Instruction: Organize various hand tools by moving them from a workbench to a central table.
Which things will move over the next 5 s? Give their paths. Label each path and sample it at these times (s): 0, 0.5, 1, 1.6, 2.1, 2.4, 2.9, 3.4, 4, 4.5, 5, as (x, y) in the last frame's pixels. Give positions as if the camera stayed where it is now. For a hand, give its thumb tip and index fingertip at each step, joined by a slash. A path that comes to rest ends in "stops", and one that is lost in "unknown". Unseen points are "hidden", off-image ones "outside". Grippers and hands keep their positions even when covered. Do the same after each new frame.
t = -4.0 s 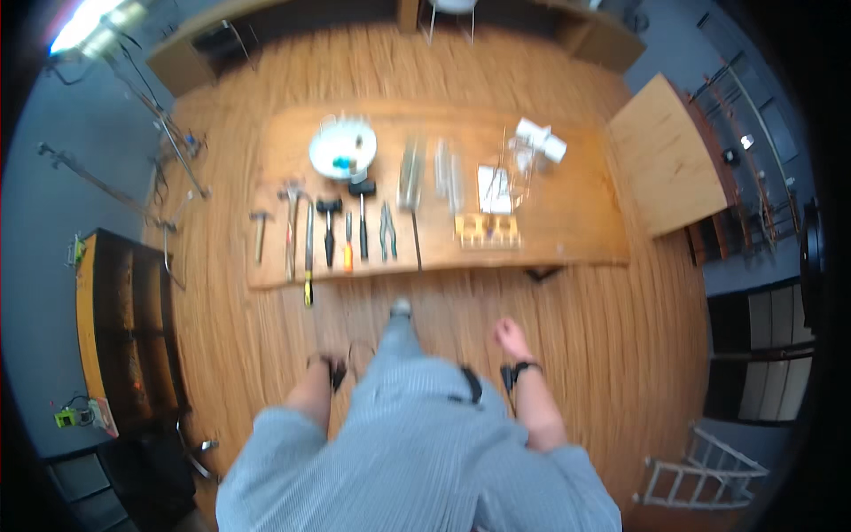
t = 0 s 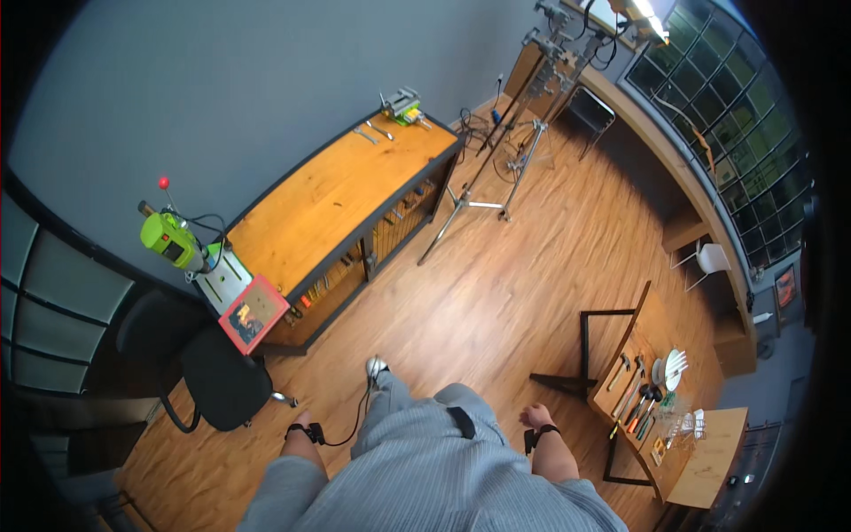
silver open-end wrench: (364, 134) (364, 134) (364, 134) (364, 134) (364, 134) (364, 132) (366, 136) (333, 182) (386, 426) (508, 473) (517, 510)
chrome double-ended socket wrench: (380, 130) (380, 130) (380, 130) (380, 130) (376, 135) (370, 131) (368, 136) (330, 169) (362, 433) (529, 473) (567, 510)
left hand: (315, 410)/(318, 419) (336, 341)/(351, 341) (318, 482)/(331, 474) (366, 367)/(367, 381) (425, 377)/(428, 380) (428, 374)/(430, 378) (449, 368)/(454, 368) (422, 373)/(425, 375) (463, 444)/(460, 440) (511, 472)/(508, 474) (541, 531)/(544, 528)
right hand: (524, 408)/(521, 410) (510, 334)/(510, 336) (451, 271)/(449, 273) (400, 148)/(400, 145) (385, 146)/(385, 141) (374, 146)/(378, 142) (375, 150)/(381, 146) (337, 176)/(331, 178) (370, 415)/(367, 413) (484, 462)/(477, 470) (508, 511)/(516, 509)

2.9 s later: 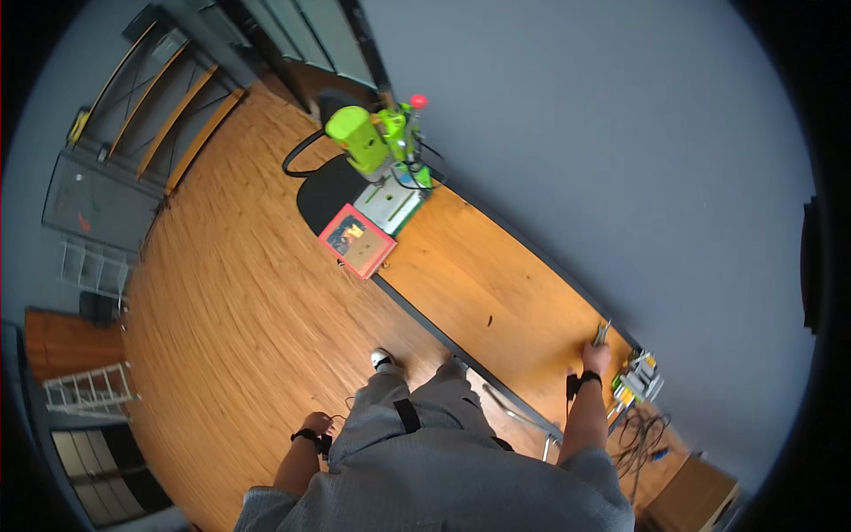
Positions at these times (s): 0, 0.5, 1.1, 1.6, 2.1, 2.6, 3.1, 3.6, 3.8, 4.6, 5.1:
silver open-end wrench: (598, 338) (475, 331) (253, 370) (228, 443) (208, 439) (193, 435) (165, 460) (164, 486) (167, 493) (161, 507) (164, 508)
chrome double-ended socket wrench: (604, 335) (509, 318) (254, 348) (226, 457) (191, 470) (160, 480) (172, 476) (170, 498) (171, 503) (155, 515) (158, 517)
left hand: (333, 419)/(335, 423) (341, 392)/(342, 394) (269, 417)/(275, 415) (232, 446)/(233, 443) (186, 449)/(189, 451) (176, 484)/(179, 486) (181, 478)/(183, 477) (177, 491)/(179, 495) (178, 496)/(179, 501) (167, 513)/(166, 517) (166, 513)/(169, 518)
right hand: (589, 345)/(597, 350) (505, 325)/(510, 315) (272, 355)/(272, 353) (243, 430)/(237, 424) (208, 434)/(211, 439) (201, 428)/(203, 428) (171, 450)/(175, 453) (169, 477)/(172, 479) (172, 485)/(174, 487) (167, 501)/(168, 503) (168, 502)/(170, 504)

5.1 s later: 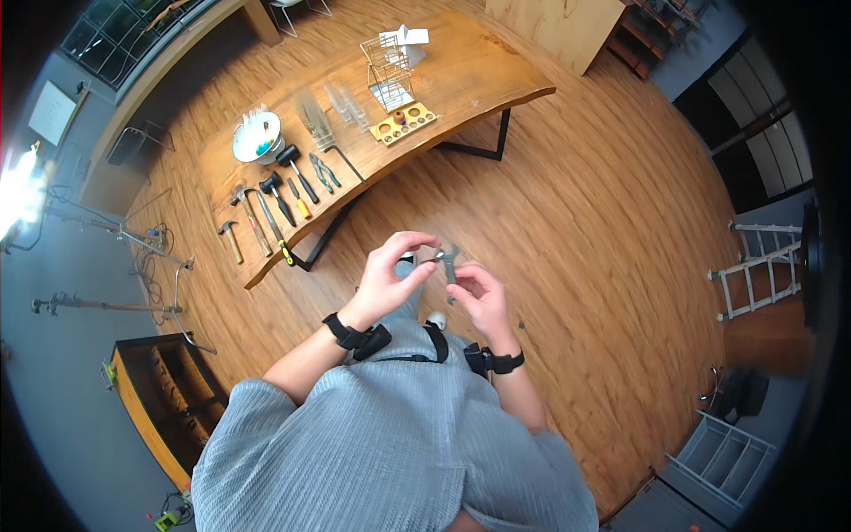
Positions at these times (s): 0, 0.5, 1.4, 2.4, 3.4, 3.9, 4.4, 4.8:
silver open-end wrench: (449, 273) (441, 182) (338, 157) (361, 157) (357, 151) stops
chrome double-ended socket wrench: (428, 259) (416, 165) (286, 170) (283, 209) (316, 149) (352, 149) (363, 140) (366, 143)
left hand: (433, 263)/(431, 240) (417, 184)/(423, 160) (297, 185)/(299, 185) (295, 222)/(295, 222) (326, 158)/(328, 157) (342, 157)/(343, 159) (307, 207)/(314, 210) (307, 217)/(316, 219)
right hand: (447, 290)/(450, 278) (443, 199)/(446, 188) (350, 162)/(349, 160) (366, 164)/(366, 156) (330, 164)/(330, 159) (361, 153)/(363, 149) (373, 150)/(372, 148) (378, 151)/(376, 150)

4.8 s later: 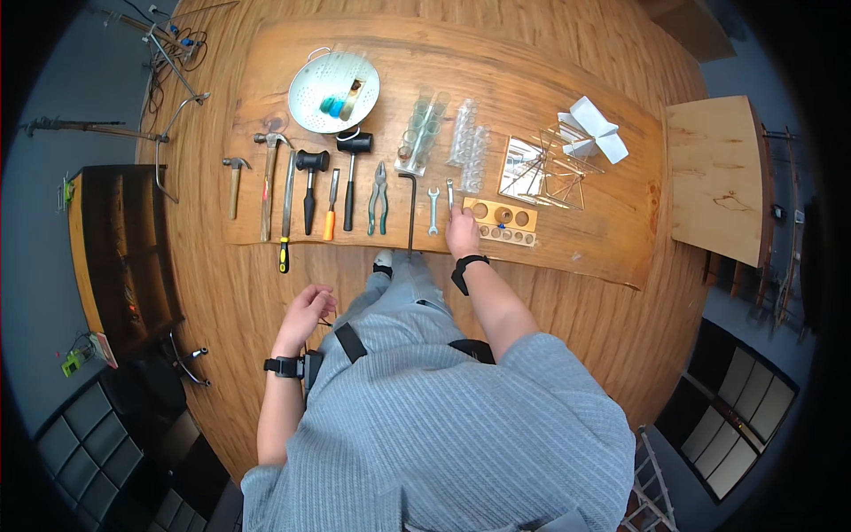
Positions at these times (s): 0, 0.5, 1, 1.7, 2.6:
left hand: (324, 292)/(332, 292) (329, 293)/(337, 293) (334, 293)/(341, 295) (339, 294)/(347, 296) (293, 346)/(298, 348)
right hand: (454, 219)/(454, 214) (455, 217)/(455, 214) (453, 216)/(454, 212) (453, 217)/(455, 211) (409, 273)/(415, 271)

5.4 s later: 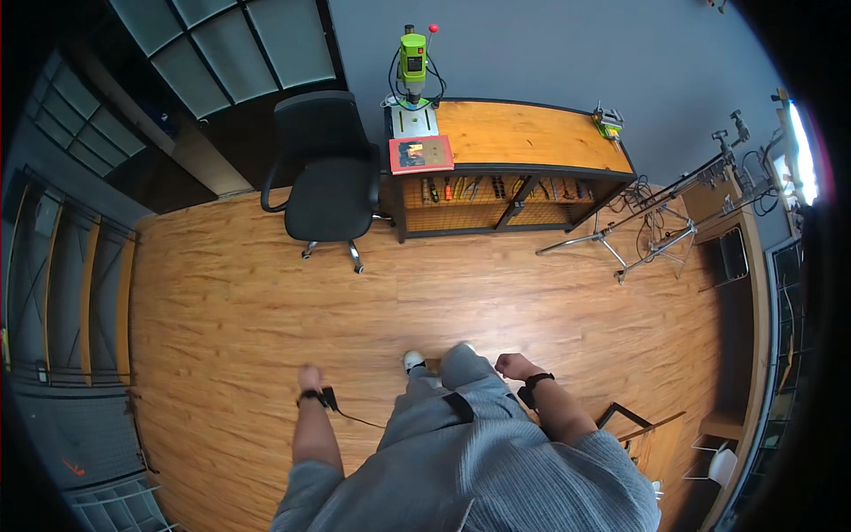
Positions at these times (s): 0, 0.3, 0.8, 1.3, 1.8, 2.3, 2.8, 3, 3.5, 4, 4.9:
red hardcover book: (420, 154) (420, 154) (420, 154) (420, 154) (437, 155) (439, 146) (437, 146) (436, 147) (436, 148) (438, 149) (438, 156)
left hand: (322, 363)/(326, 368) (353, 293)/(356, 293) (299, 274)/(300, 277) (418, 181)/(424, 155) (419, 178)/(435, 153) (418, 157)/(432, 142) (415, 153)/(429, 141) (415, 154)/(426, 143) (415, 155)/(427, 144) (417, 162)/(430, 145) (421, 178)/(432, 156)
right hand: (499, 367)/(501, 368) (504, 357)/(508, 360) (490, 278)/(492, 285) (481, 251)/(478, 255) (471, 266)/(467, 271) (434, 193)/(438, 179) (421, 180)/(429, 165) (412, 176)/(418, 165) (454, 170)/(458, 167) (466, 175)/(468, 172) (468, 169)/(470, 171)

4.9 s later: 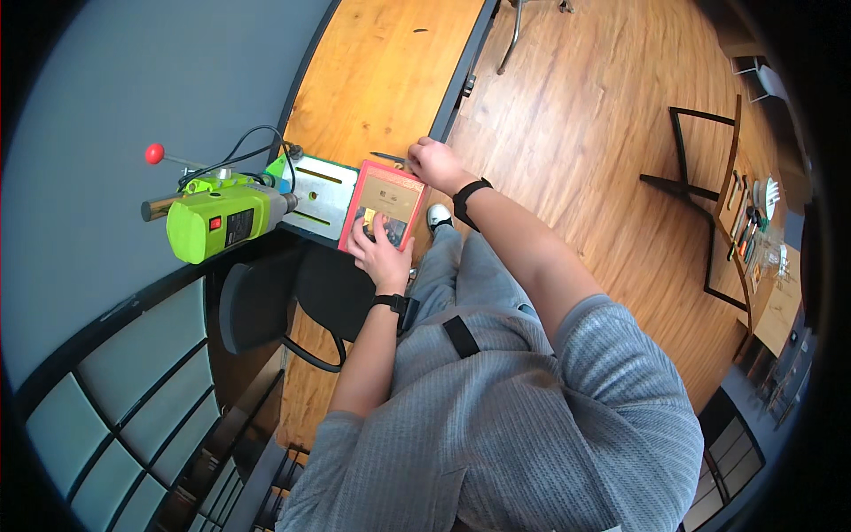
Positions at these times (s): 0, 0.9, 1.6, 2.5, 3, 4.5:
dark pen: (391, 158) (467, 186) (474, 191) (414, 187) (421, 188) (445, 193)
left hand: (408, 243)/(380, 216) (329, 240)/(325, 234) (337, 248)/(329, 240) (380, 238)/(373, 225) (369, 233)/(362, 227) (361, 229)/(354, 226)
right hand: (413, 161)/(416, 159) (474, 210)/(467, 177) (462, 184)/(462, 184) (406, 185)/(405, 185) (413, 186)/(415, 183) (431, 187)/(424, 185)

